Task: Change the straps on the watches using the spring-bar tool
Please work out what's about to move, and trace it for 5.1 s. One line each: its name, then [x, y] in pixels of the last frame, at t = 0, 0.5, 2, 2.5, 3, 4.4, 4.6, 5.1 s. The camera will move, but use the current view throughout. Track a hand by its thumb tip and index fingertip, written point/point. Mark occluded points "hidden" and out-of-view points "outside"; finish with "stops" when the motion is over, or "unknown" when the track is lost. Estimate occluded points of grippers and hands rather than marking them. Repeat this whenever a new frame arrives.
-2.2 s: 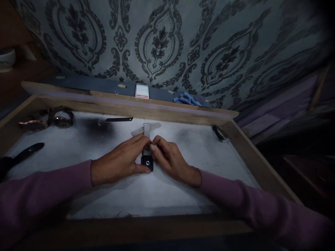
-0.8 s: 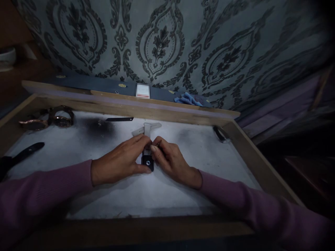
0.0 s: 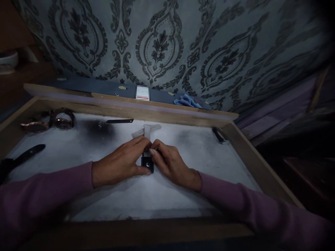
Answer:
black smartwatch case: [148, 165] [148, 164] [148, 165] [148, 164] [146, 163] [158, 173] [154, 164] [159, 157]
grey strap with buckle: [147, 135] [147, 134] [147, 135] [147, 133] [144, 136] [142, 164] [141, 156] [141, 153]
thin metal spring-bar tool: [155, 149] [155, 147] [155, 147] [155, 149] [165, 142] hidden hidden hidden
left hand: [152, 169]/[150, 157] [152, 170]/[150, 157] [152, 168]/[150, 156] [152, 170]/[151, 157] [149, 172]/[154, 154] [156, 173]/[143, 174] [150, 163]/[139, 169] [147, 156]/[143, 162]
right hand: [151, 150]/[153, 157] [152, 149]/[154, 155] [151, 149]/[153, 155] [151, 151]/[153, 158] [159, 143]/[158, 150] [159, 177]/[156, 182] [151, 167]/[153, 171] [162, 159]/[154, 161]

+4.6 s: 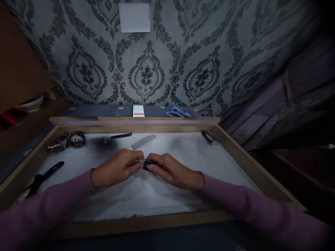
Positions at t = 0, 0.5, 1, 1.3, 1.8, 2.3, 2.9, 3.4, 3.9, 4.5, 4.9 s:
black smartwatch case: [149, 165] [150, 158] [151, 154] [149, 156] [149, 173] [157, 187] [151, 161] [157, 147] [161, 147] [159, 149] [158, 149]
grey strap with buckle: [139, 161] [139, 159] [125, 155] [117, 152] stops
grey strap with holes: [143, 142] [143, 142] [143, 142] [143, 142] [143, 142] [143, 142] [143, 142] [143, 142] [149, 140] [151, 139] [129, 147]
left hand: [145, 165]/[138, 171] [143, 160]/[142, 166] [138, 156]/[143, 156] [146, 163]/[154, 145] [147, 165]/[146, 170] [154, 195]/[164, 186] [152, 156]/[146, 165] [131, 140]/[130, 142] [135, 146]/[136, 147] [142, 139]/[134, 142] [134, 129]/[127, 132]
right hand: [147, 167]/[149, 172] [151, 158]/[147, 162] [151, 158]/[150, 159] [150, 164]/[148, 160] [149, 158]/[152, 164] [155, 155]/[152, 156] [152, 151]/[150, 162] [157, 145]/[158, 151] [161, 143]/[160, 147] [158, 153]/[156, 147] [159, 154]/[155, 149]

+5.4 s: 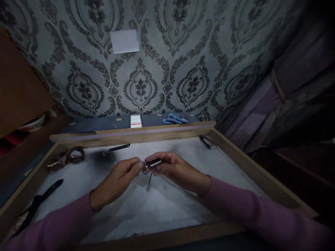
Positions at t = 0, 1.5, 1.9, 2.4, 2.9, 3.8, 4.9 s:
black smartwatch case: [154, 164] [151, 164] [150, 164] [152, 168] [152, 166] [148, 165] [151, 172]
left hand: [144, 161]/[145, 175] [144, 163]/[145, 177] [139, 158]/[143, 175] [145, 164]/[140, 178] [141, 166]/[138, 178] [140, 165]/[136, 176] [134, 176]/[142, 180]
right hand: [155, 172]/[148, 162] [150, 157]/[147, 165] [151, 166]/[146, 158] [147, 172]/[151, 165] [148, 170]/[151, 165] [148, 165]/[145, 167] [148, 177]/[144, 170]

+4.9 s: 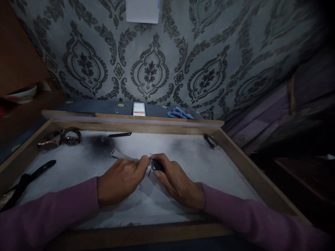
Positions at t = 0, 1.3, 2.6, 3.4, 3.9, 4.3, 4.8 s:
black smartwatch case: [157, 165] [157, 176] [161, 173] [160, 183] [161, 176] [166, 170] [166, 168]
grey strap with holes: hidden hidden [145, 180] [144, 189] [151, 177] [150, 172] [145, 165]
left hand: [136, 167]/[143, 172] [136, 184]/[147, 180] [160, 168]/[150, 180] [162, 183]/[153, 191] [161, 175]/[153, 185] [155, 178]/[158, 167] [155, 168]/[149, 179]
right hand: [153, 170]/[148, 163] [147, 181]/[154, 177] [154, 189]/[151, 167] [153, 201]/[154, 180] [152, 191]/[152, 171] [157, 180]/[157, 165] [158, 178]/[157, 165]

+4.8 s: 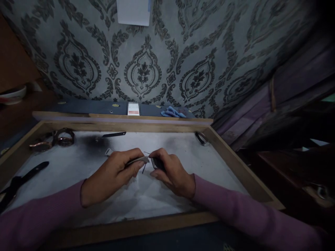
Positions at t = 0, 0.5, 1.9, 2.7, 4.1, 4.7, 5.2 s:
black smartwatch case: [157, 164] [154, 159] [149, 152] [149, 155] [151, 166] [151, 165] [151, 168]
grey strap with holes: [138, 161] [144, 161] [132, 164] [137, 151] [145, 163] hidden hidden
left hand: [146, 164]/[142, 175] [149, 161]/[145, 173] [145, 153]/[145, 161] [137, 150]/[133, 164] [141, 166]/[142, 172] [134, 168]/[142, 173] [136, 170]/[139, 175]
right hand: [149, 172]/[150, 161] [153, 157]/[150, 161] [146, 152]/[146, 156] [145, 158]/[143, 153] [149, 172]/[147, 166] [149, 172]/[148, 165] [147, 173]/[148, 169]

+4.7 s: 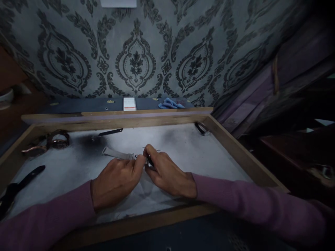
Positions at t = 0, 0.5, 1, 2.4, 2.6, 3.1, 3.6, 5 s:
grey strap with holes: hidden hidden hidden hidden hidden hidden [141, 159] [135, 153]
left hand: [131, 165]/[140, 170] [134, 167]/[138, 171] [132, 170]/[138, 175] [128, 169]/[137, 171] [129, 172]/[138, 171] [129, 166]/[139, 167] [140, 163]/[141, 169] [142, 157]/[142, 161]
right hand: [148, 168]/[146, 161] [146, 169]/[146, 165] [150, 168]/[144, 163] [148, 166]/[144, 162] [148, 167]/[144, 166] [147, 166]/[144, 165] [143, 164]/[146, 167] [138, 162]/[135, 154]

